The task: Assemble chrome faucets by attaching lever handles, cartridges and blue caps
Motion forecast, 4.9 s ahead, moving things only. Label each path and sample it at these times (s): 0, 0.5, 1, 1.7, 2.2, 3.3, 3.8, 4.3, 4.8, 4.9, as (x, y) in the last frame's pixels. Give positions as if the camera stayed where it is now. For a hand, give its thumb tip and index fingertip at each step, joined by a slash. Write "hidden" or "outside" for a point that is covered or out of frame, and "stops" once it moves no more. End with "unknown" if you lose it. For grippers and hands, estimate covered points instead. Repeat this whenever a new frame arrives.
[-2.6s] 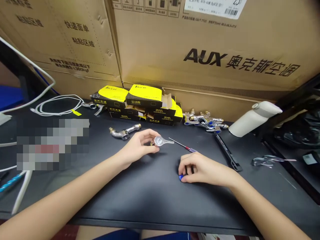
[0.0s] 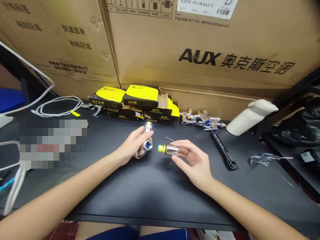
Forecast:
chrome lever handle with cartridge: (169, 150) (167, 156) (166, 161) (162, 152) (165, 153) (165, 157) (167, 157) (165, 155) (167, 158) (168, 160)
small blue cap: hidden hidden hidden (168, 149) (169, 149) (171, 157) (172, 158) (170, 155) stops
chrome faucet body: (146, 143) (152, 152) (152, 154) (148, 148) (149, 148) (153, 150) (153, 151) (151, 150) (154, 152) (155, 154)
left hand: (155, 131)/(149, 138) (164, 148)/(161, 143) (166, 149)/(163, 147) (164, 143)/(159, 142) (165, 151)/(161, 142) (167, 162)/(163, 146) (168, 159)/(164, 148) (166, 151)/(162, 145) (166, 155)/(164, 149) (166, 151)/(164, 149)
right hand: (175, 159)/(174, 148) (171, 162)/(168, 148) (172, 160)/(169, 141) (169, 165)/(166, 159) (172, 162)/(170, 158) (170, 168)/(170, 154) (172, 169)/(172, 149) (173, 164)/(169, 152) (172, 172)/(166, 166) (172, 170)/(165, 157)

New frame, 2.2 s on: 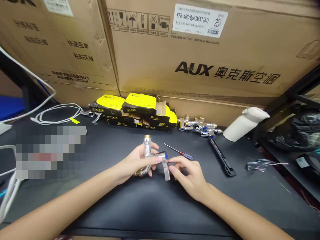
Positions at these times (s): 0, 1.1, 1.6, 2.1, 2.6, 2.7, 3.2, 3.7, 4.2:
chrome lever handle with cartridge: (162, 160) (163, 164) (165, 164) (163, 162) (165, 166) (166, 167) (162, 163) (164, 164) (162, 167)
small blue cap: (166, 156) (169, 164) (170, 165) (168, 162) (168, 162) (168, 162) (167, 161) (168, 165) (169, 168)
chrome faucet body: (147, 155) (151, 158) (152, 158) (149, 157) (152, 159) (153, 162) (149, 160) (152, 162) (151, 164)
left hand: (163, 158)/(159, 149) (165, 170)/(161, 153) (166, 167)/(162, 155) (163, 158)/(160, 152) (164, 162)/(162, 155) (164, 158)/(162, 156) (158, 147)/(156, 151) (162, 154)/(160, 159) (160, 151)/(157, 158)
right hand: (170, 169)/(168, 165) (168, 175)/(168, 161) (170, 176)/(169, 156) (171, 172)/(166, 159) (170, 179)/(164, 174) (170, 177)/(163, 165) (167, 173)/(165, 175) (167, 184)/(166, 160) (166, 178)/(165, 157)

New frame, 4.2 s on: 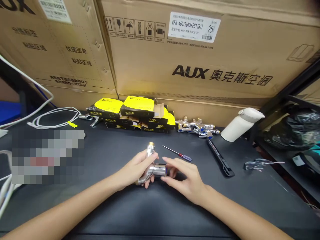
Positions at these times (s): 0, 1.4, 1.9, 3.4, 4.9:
chrome lever handle with cartridge: (161, 170) (162, 167) (164, 168) (157, 155) (157, 161)
small blue cap: (167, 171) hidden hidden (160, 151) (160, 161)
chrome faucet body: (150, 167) (150, 164) (151, 164) (145, 156) (142, 155)
black utility knife: (219, 158) (219, 158) (219, 158) (219, 158) (201, 167)
left hand: (158, 153)/(156, 161) (155, 148)/(156, 155) (158, 154)/(152, 162) (151, 141)/(153, 152) (158, 158)/(153, 153)
right hand: (165, 181)/(163, 160) (162, 196)/(160, 159) (162, 188)/(161, 162) (169, 163)/(166, 152) (191, 148)/(191, 144)

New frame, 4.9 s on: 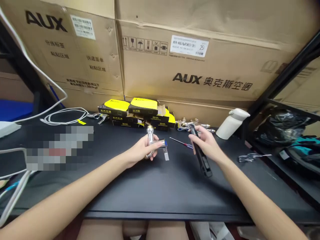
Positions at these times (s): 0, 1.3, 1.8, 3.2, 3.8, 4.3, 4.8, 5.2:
chrome lever handle with cartridge: (163, 146) (169, 153) (168, 150) (155, 136) (162, 143) (158, 140) (164, 137) (175, 145)
small blue cap: (166, 143) hidden (176, 153) (167, 158) stops
chrome faucet body: (150, 141) (157, 142) (155, 139) (142, 137) (151, 145) (147, 144) (144, 143) (137, 135)
black utility knife: (200, 152) (197, 183) (200, 181) (204, 138) (209, 150) stops
left hand: (164, 142)/(158, 141) (170, 154)/(164, 147) (168, 149)/(162, 143) (148, 128)/(146, 134) (158, 143)/(154, 142) (155, 132)/(154, 140) (151, 129)/(150, 136) (145, 127)/(146, 129)
right hand: (191, 137)/(190, 136) (177, 157)/(171, 157) (178, 151)/(169, 151) (196, 133)/(200, 137) (160, 135)/(156, 144) (168, 150)/(157, 140) (165, 142)/(163, 139) (175, 139)/(180, 145)

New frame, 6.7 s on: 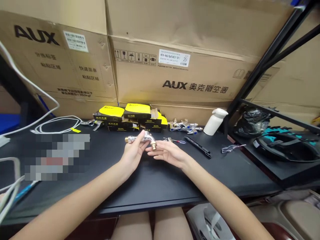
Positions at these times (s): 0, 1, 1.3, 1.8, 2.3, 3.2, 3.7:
chrome faucet body: (142, 138) (125, 131) (120, 133) (98, 148) (108, 145) stops
black utility knife: (198, 147) (198, 147) (198, 147) (198, 147) (198, 147) (189, 131) (190, 149)
small brass and chrome nozzle: (154, 145) (149, 141) (144, 136) stops
complete chrome faucet with blue cap: hidden hidden hidden (185, 126) (185, 125) (144, 146) (148, 147)
left hand: (146, 132)/(146, 135) (130, 126)/(128, 127) (122, 137)/(119, 135) (118, 136)/(118, 134) (130, 126)/(131, 123) (149, 136)/(152, 136) (155, 141)/(154, 138)
right hand: (154, 146)/(150, 145) (148, 145)/(146, 140) (139, 141)/(137, 138) (183, 121)/(188, 118) (184, 123)/(186, 121) (180, 132)/(181, 130) (180, 138)/(181, 135)

